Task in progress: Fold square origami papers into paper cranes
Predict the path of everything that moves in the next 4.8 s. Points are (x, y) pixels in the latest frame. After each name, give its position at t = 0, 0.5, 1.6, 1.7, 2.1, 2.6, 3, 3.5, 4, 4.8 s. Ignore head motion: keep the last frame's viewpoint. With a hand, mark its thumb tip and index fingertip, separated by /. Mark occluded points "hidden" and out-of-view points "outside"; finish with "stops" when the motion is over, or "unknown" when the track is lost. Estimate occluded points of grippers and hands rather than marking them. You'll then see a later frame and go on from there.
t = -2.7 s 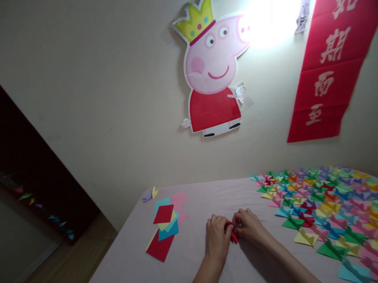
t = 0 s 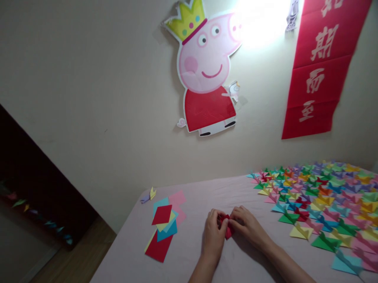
partly folded red origami paper: (226, 225) (226, 216) (229, 222) (229, 222) (228, 220) (229, 221) (231, 222) (228, 221) (229, 220) (226, 221)
left hand: (225, 221)/(225, 218) (233, 221)/(230, 215) (232, 224)/(233, 219) (232, 224)/(233, 219) (232, 216)/(232, 218) (236, 221)/(233, 222) (236, 223)/(235, 222) (232, 216)/(230, 222) (229, 213)/(231, 223) (241, 245)/(231, 224)
right hand: (229, 217)/(233, 227) (230, 215)/(232, 220) (230, 218)/(232, 222) (230, 217)/(232, 222) (232, 215)/(230, 216) (232, 217)/(232, 220) (234, 217)/(233, 223) (232, 214)/(233, 218) (232, 210)/(239, 223) (234, 218)/(234, 219)

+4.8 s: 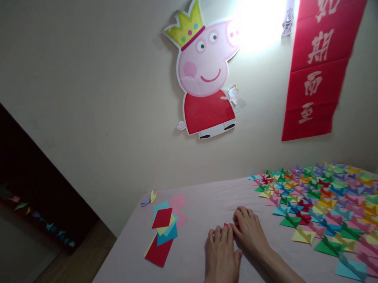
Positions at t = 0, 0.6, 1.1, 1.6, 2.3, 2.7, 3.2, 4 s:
partly folded red origami paper: (227, 226) (228, 229) (230, 234) (230, 234) (230, 234) (230, 234) (234, 242) (237, 238)
left hand: (242, 250)/(232, 228) (244, 249)/(234, 227) (243, 256)/(224, 231) (254, 258)/(234, 229) (246, 260)/(228, 233) (245, 260)/(226, 234) (222, 243)/(228, 250) (232, 244)/(238, 239)
right hand: (235, 222)/(235, 223) (237, 220)/(237, 214) (236, 223)/(234, 212) (237, 223)/(235, 212) (235, 225)/(236, 212) (246, 223)/(237, 214) (233, 229)/(237, 238) (239, 237)/(236, 241)

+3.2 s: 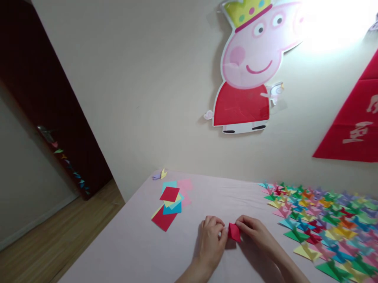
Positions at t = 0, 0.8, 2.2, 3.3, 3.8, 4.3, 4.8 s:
left hand: (223, 229)/(227, 236) (231, 233)/(238, 230) (233, 222)/(235, 230) (236, 221)/(238, 228) (232, 230)/(235, 229) (234, 235)/(235, 229) (233, 231)/(235, 229)
right hand: (237, 221)/(237, 230) (240, 230)/(235, 232) stops

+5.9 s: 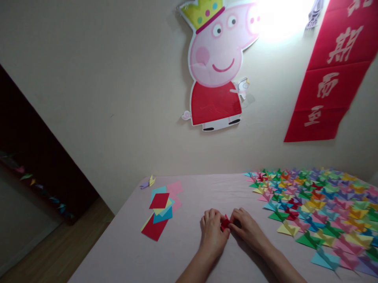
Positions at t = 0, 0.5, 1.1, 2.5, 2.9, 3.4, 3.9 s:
partly folded red origami paper: (225, 222) (228, 213) (226, 221) (225, 222) (226, 220) (225, 222) (223, 224)
right hand: (230, 223)/(232, 227) (232, 213)/(235, 220) (228, 219)/(228, 224) (229, 216)/(232, 220) (230, 218)/(227, 216) (233, 218)/(229, 209) (235, 218)/(228, 209)

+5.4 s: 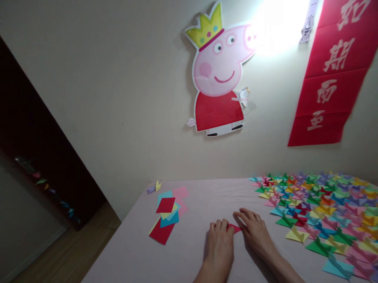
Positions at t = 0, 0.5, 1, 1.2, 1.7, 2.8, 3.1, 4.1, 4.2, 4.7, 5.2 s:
partly folded red origami paper: (234, 229) (232, 228) (231, 227) (231, 227) (232, 228) (233, 228) (233, 229) (231, 227) (231, 227) (228, 217) (230, 218)
left hand: (230, 236)/(233, 232) (230, 228)/(232, 229) (231, 228)/(231, 226) (230, 227)/(231, 225) (228, 228)/(232, 226) (229, 229)/(233, 229) (228, 229)/(232, 230) (225, 223)/(229, 227) (226, 223)/(229, 228) (222, 218)/(225, 221) (229, 223)/(230, 224)
right hand: (244, 223)/(234, 215) (239, 229)/(236, 232) (237, 226)/(237, 230) (238, 226)/(236, 228) (239, 229)/(238, 232) (239, 229)/(236, 230) (239, 228)/(238, 232) (235, 223)/(235, 227) (234, 223)/(236, 228) (232, 219)/(233, 227) (232, 218)/(232, 219)

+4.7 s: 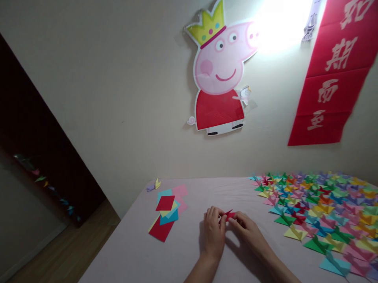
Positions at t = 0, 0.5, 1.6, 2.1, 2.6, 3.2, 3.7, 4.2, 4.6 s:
partly folded red origami paper: (229, 215) (230, 216) (230, 220) (227, 219) (229, 220) (230, 223) (229, 221) (227, 209) (228, 211)
left hand: (222, 216)/(225, 219) (229, 221)/(230, 222) (231, 219)/(229, 223) (230, 219)/(228, 224) (229, 217)/(227, 220) (230, 219)/(227, 221) (229, 218)/(226, 220) (226, 209)/(224, 212) (226, 212)/(226, 214)
right hand: (232, 217)/(233, 225) (232, 216)/(232, 217) (233, 217)/(233, 222) (228, 220)/(230, 226) (231, 219)/(233, 227) (229, 220)/(234, 230) (230, 220)/(234, 230) (226, 209)/(231, 216) (227, 209)/(232, 217)

